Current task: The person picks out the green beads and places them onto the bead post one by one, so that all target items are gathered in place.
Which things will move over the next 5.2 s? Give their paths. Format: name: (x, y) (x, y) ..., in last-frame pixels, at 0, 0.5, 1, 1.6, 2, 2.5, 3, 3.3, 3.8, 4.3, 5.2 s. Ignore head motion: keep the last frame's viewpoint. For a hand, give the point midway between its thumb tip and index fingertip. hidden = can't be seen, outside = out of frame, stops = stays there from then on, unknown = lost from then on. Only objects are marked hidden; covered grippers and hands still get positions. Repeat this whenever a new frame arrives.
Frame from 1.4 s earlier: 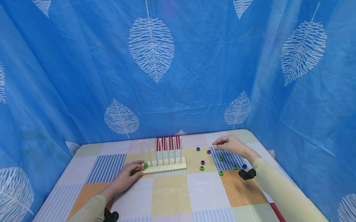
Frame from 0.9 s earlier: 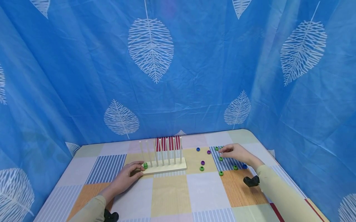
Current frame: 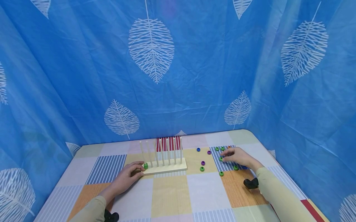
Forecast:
green bead: (221, 159) (221, 159) (221, 159) (221, 159) (221, 159) (221, 159) (221, 159) (221, 159) (221, 159) (221, 158) (217, 143)
right hand: (223, 159) (223, 160) (223, 160) (223, 160) (223, 160) (223, 160) (223, 160) (223, 160) (223, 160) (223, 160) (219, 144)

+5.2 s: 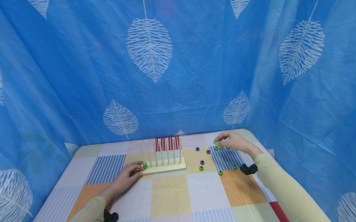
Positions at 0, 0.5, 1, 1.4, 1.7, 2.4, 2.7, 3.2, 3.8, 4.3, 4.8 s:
green bead: (215, 142) (206, 134) (196, 132) (189, 131) (183, 131) (173, 133) (168, 133) (157, 133) (146, 136) (141, 138) (139, 140)
right hand: (218, 144) (208, 135) (197, 133) (190, 132) (184, 132) (174, 135) (169, 135) (158, 135) (148, 136) (142, 139) (140, 141)

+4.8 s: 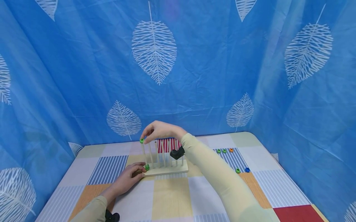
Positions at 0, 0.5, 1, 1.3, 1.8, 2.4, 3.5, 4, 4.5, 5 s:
green bead: (142, 141) (141, 142) (147, 164) stops
right hand: (143, 142) (142, 143) (147, 138) (161, 128) (199, 128) (224, 147) (240, 170) stops

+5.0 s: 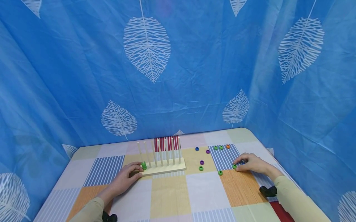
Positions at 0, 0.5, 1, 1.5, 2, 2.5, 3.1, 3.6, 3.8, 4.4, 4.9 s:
green bead: (235, 166) (235, 166) (234, 166) (234, 166) (235, 165) (233, 157) (218, 143) (204, 137) (199, 136) (186, 133) (176, 133)
right hand: (237, 167) (237, 167) (236, 167) (236, 167) (237, 166) (234, 157) (221, 143) (206, 138) (201, 137) (187, 134) (178, 134)

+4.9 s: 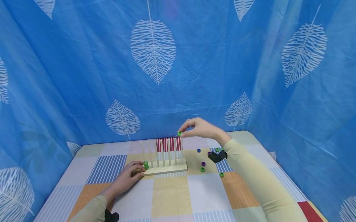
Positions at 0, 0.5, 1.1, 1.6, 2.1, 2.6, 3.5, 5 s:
green bead: (180, 134) (169, 133) (159, 134) (153, 135) (146, 137) (142, 138) (140, 141) (146, 161)
right hand: (181, 135) (171, 134) (161, 135) (154, 136) (148, 137) (143, 138) (141, 142) (174, 128)

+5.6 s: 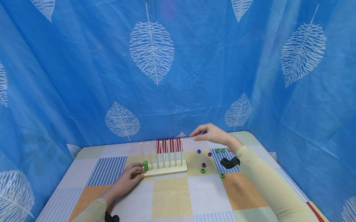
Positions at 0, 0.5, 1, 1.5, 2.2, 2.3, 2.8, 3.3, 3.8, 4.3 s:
right hand: (193, 138) (204, 153) (216, 165) (222, 173) (224, 175) stops

